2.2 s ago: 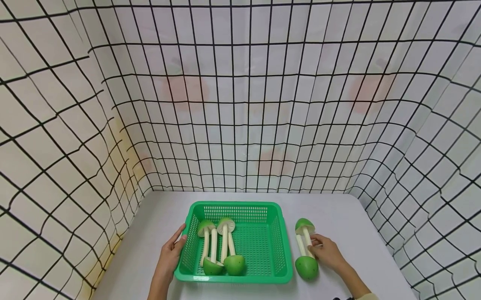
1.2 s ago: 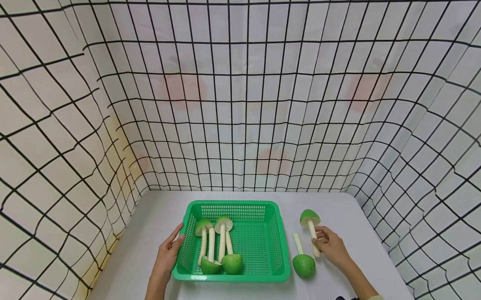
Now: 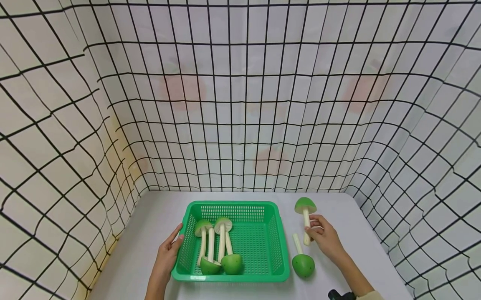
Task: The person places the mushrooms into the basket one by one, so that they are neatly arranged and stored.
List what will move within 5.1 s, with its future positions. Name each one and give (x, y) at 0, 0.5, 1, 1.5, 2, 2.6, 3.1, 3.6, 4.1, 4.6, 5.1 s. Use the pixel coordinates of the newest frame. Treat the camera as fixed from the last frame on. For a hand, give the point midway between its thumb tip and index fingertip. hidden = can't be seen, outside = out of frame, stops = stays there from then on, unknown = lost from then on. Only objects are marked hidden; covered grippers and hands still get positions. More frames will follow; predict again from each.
green-capped mushroom with white stem: (307, 217) (297, 215) (290, 213) (282, 213) (269, 218) (256, 223) (252, 225) (245, 228) (244, 234) stops
right hand: (309, 221) (299, 219) (291, 218) (283, 218) (271, 223) (259, 228) (254, 229) (249, 232) (247, 237) (246, 240) (247, 243)

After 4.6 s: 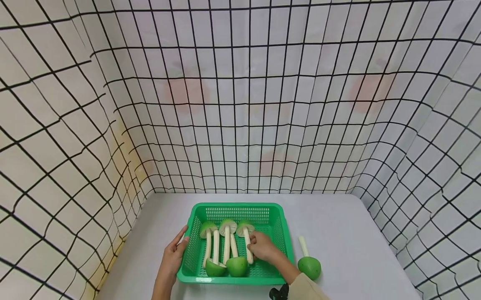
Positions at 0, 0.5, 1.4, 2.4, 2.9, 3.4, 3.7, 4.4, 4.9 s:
right hand: (250, 242) (252, 245) (260, 234) (285, 222) (295, 225) (301, 230) (304, 233) (304, 240) (310, 247)

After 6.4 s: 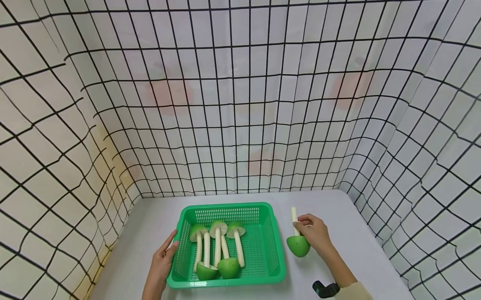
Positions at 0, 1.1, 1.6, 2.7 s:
green-capped mushroom with white stem: (297, 235) (267, 231) (256, 237) (252, 253)
right hand: (299, 221) (269, 214) (257, 220) (255, 235)

